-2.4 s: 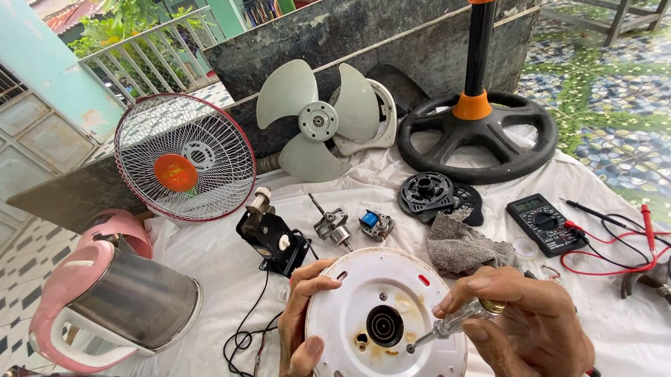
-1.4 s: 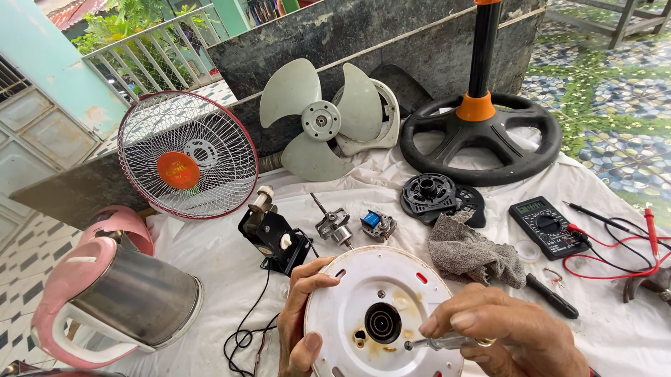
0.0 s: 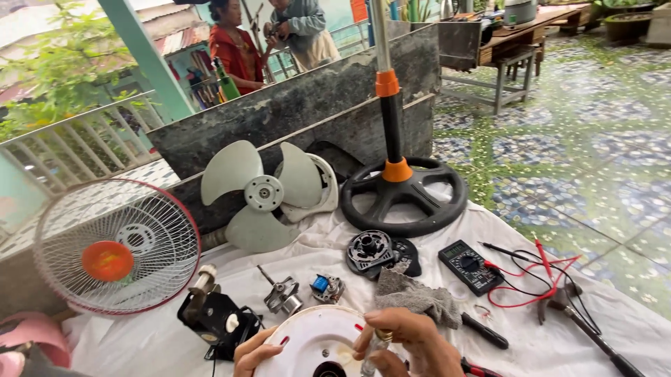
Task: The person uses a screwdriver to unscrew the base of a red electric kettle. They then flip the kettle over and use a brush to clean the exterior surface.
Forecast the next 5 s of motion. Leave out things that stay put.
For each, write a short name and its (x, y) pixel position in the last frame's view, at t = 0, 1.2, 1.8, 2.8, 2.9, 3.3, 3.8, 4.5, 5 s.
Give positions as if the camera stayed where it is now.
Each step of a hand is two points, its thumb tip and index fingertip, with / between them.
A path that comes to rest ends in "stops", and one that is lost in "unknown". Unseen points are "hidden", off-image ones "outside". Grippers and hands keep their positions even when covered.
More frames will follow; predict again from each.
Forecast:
red electric kettle with white base: (323, 348) (320, 364) (321, 363) (327, 356) stops
clear-handled screwdriver: (373, 354) (369, 351) (372, 344) (377, 334) (379, 336) (381, 335) (376, 341) stops
left hand: (276, 358)/(284, 346) outside/(275, 343) outside/(275, 338) outside/(270, 328) outside/(271, 329) outside/(271, 333) stops
right hand: (379, 350)/(378, 314) (387, 344)/(382, 314) (382, 340)/(388, 312) (389, 329)/(390, 294) (388, 330)/(388, 297) (395, 337)/(402, 301) (386, 339)/(390, 304) (386, 344)/(390, 307) (386, 345)/(388, 308)

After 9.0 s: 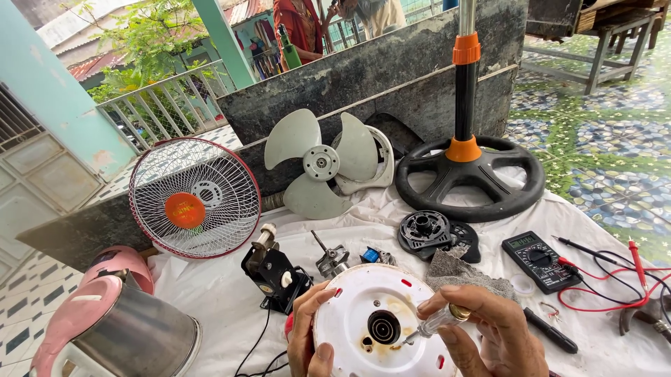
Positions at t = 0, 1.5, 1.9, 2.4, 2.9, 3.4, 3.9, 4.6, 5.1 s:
right hand: (447, 326)/(453, 291) (459, 318)/(467, 282) (458, 319)/(470, 288) (458, 319)/(468, 284) (447, 322)/(465, 282) (432, 321)/(458, 286) (444, 313)/(451, 265) (453, 312)/(452, 272) (449, 313)/(448, 275)

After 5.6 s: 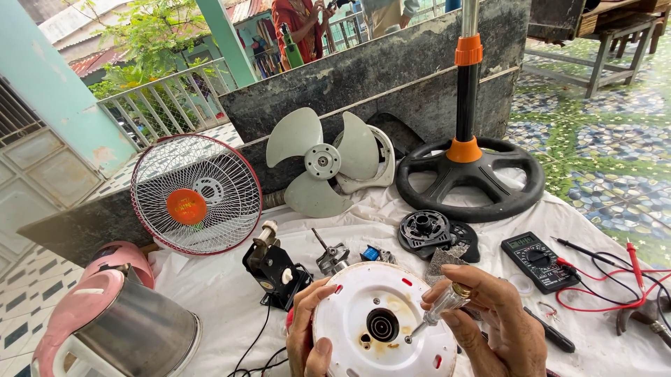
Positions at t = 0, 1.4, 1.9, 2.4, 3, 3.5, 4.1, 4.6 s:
red electric kettle with white base: (383, 323) (377, 340) (385, 346) (326, 334) (321, 342) (317, 348) (315, 338) (304, 338)
clear-handled screwdriver: (439, 310) (445, 308) (472, 289) (480, 293) (441, 299) (404, 317) (348, 324) (360, 324)
left hand: (324, 338)/(335, 291) (313, 333)/(309, 306) (329, 344)/(314, 314) (323, 339)/(297, 309) (325, 370)/(314, 326) outside/(318, 335) (321, 345)/(314, 318) (321, 342)/(316, 317)
right hand: (450, 307)/(451, 269) (459, 311)/(464, 283) (479, 289)/(490, 258) (485, 300)/(498, 268) (446, 307)/(450, 272) (405, 329)/(403, 299) (380, 347)/(358, 352) (366, 346)/(341, 360)

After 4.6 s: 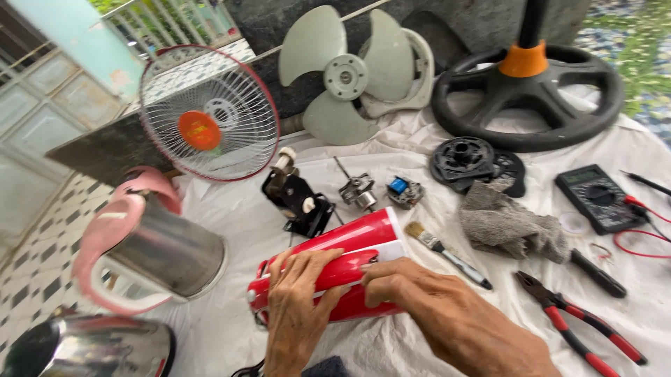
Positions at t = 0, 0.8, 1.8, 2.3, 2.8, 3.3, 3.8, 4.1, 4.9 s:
red electric kettle with white base: (333, 270) (345, 282) (346, 274) (347, 278) (346, 279) (340, 284) (345, 283) (349, 281) (351, 284)
clear-handled screwdriver: (403, 265) (429, 262) (431, 256) (421, 256) (421, 260) (452, 204) (471, 241) (469, 255) (476, 261)
left hand: (353, 276)/(347, 249) (356, 312)/(353, 274) (365, 305)/(354, 266) (366, 322)/(357, 278) (366, 320)/(359, 277) (367, 322)/(360, 276) (368, 321)/(360, 275) (367, 319)/(360, 274) (379, 334)/(367, 281)
right hand: (411, 294)/(378, 304) (421, 277)/(406, 260) (431, 267)/(424, 249) (423, 266)/(418, 245) (420, 271)/(418, 250) (452, 211)/(458, 198) (470, 249)/(471, 242) (475, 258)/(466, 250) (417, 266)/(412, 244)

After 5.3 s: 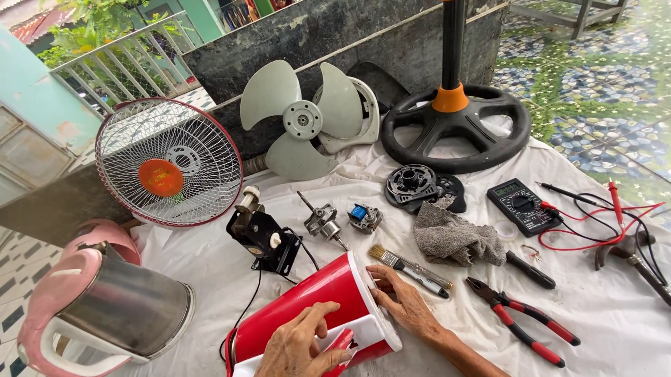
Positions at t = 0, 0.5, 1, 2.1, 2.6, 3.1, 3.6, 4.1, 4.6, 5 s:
red electric kettle with white base: (315, 319) (335, 301) (341, 290) (340, 282) (343, 285) (333, 295) (332, 299) (338, 296) (331, 299) (328, 302)
left hand: (351, 348)/(337, 306) (341, 327)/(330, 292) (322, 307)/(316, 288) (157, 273)/(170, 274) unknown

